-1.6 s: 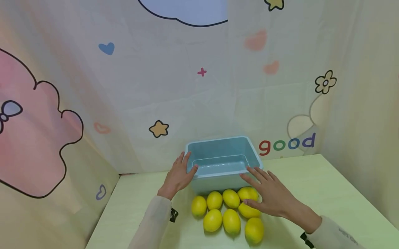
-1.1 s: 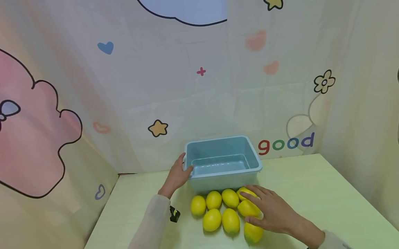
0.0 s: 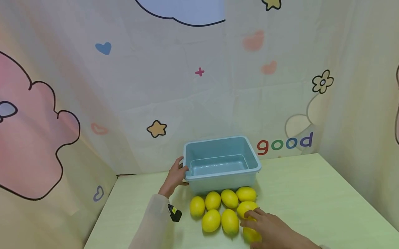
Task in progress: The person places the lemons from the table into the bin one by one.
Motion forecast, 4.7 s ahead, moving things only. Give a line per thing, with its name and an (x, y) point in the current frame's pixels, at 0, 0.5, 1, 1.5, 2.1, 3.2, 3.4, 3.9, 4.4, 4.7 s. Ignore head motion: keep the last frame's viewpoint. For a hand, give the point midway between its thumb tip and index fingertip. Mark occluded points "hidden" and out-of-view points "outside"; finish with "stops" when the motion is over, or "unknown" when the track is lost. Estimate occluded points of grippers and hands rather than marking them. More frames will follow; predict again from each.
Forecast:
yellow lemon: (252, 232) (251, 236) (251, 239) (252, 222) (245, 200) (232, 163) (230, 156) (225, 147) (222, 144) (222, 143)
right hand: (242, 229) (240, 234) (242, 239) (243, 219) (238, 195) (226, 163) (225, 158) (222, 149) stops

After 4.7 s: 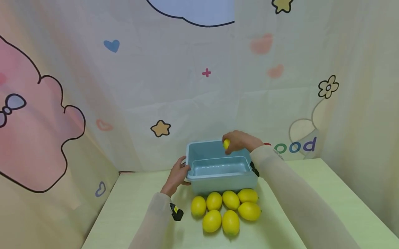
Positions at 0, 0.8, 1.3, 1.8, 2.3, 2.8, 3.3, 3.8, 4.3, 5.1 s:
right hand: (225, 148) (226, 150) (225, 149) (224, 146) (224, 148) (227, 156) (231, 169) (238, 182) (242, 195) (243, 209)

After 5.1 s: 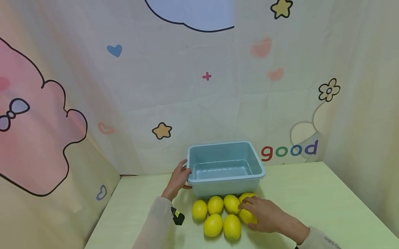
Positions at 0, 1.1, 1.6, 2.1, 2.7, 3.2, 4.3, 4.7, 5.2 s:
yellow lemon: (249, 216) (249, 222) (249, 225) (252, 224) (250, 216) (247, 204) (238, 172) (237, 165) (233, 157)
right hand: (242, 211) (241, 219) (242, 221) (246, 221) (244, 212) (240, 200) (233, 170) (231, 164) (228, 157)

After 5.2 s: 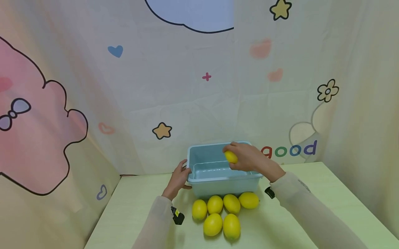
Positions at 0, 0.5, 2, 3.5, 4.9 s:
yellow lemon: (232, 157) (230, 152) (232, 152) (234, 174) (234, 174)
right hand: (227, 157) (227, 153) (227, 152) (225, 150) (231, 171)

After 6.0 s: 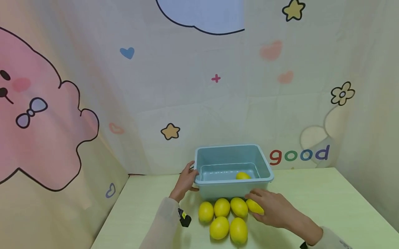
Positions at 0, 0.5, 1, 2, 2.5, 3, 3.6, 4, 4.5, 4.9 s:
yellow lemon: (256, 206) (256, 206) (254, 207) (256, 217) (258, 218) (255, 210) (250, 190) (244, 178) (237, 167) (234, 159)
right hand: (247, 202) (249, 204) (248, 204) (251, 213) (254, 215) (249, 207) (244, 188) (239, 177) (233, 166) (229, 160)

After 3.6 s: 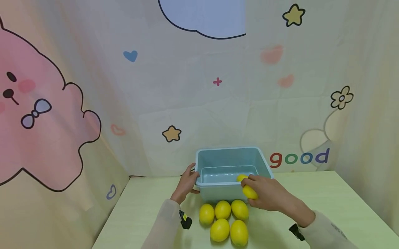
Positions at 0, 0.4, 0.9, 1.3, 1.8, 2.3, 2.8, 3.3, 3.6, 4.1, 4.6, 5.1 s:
yellow lemon: (251, 192) (245, 180) (238, 169) (235, 161) (232, 154) (231, 150) (230, 152) (233, 156) (234, 161) (215, 177) stops
right hand: (245, 190) (240, 179) (233, 168) (230, 162) (228, 155) (229, 151) (228, 153) (227, 158) (227, 160) (229, 160) (230, 155) (229, 155)

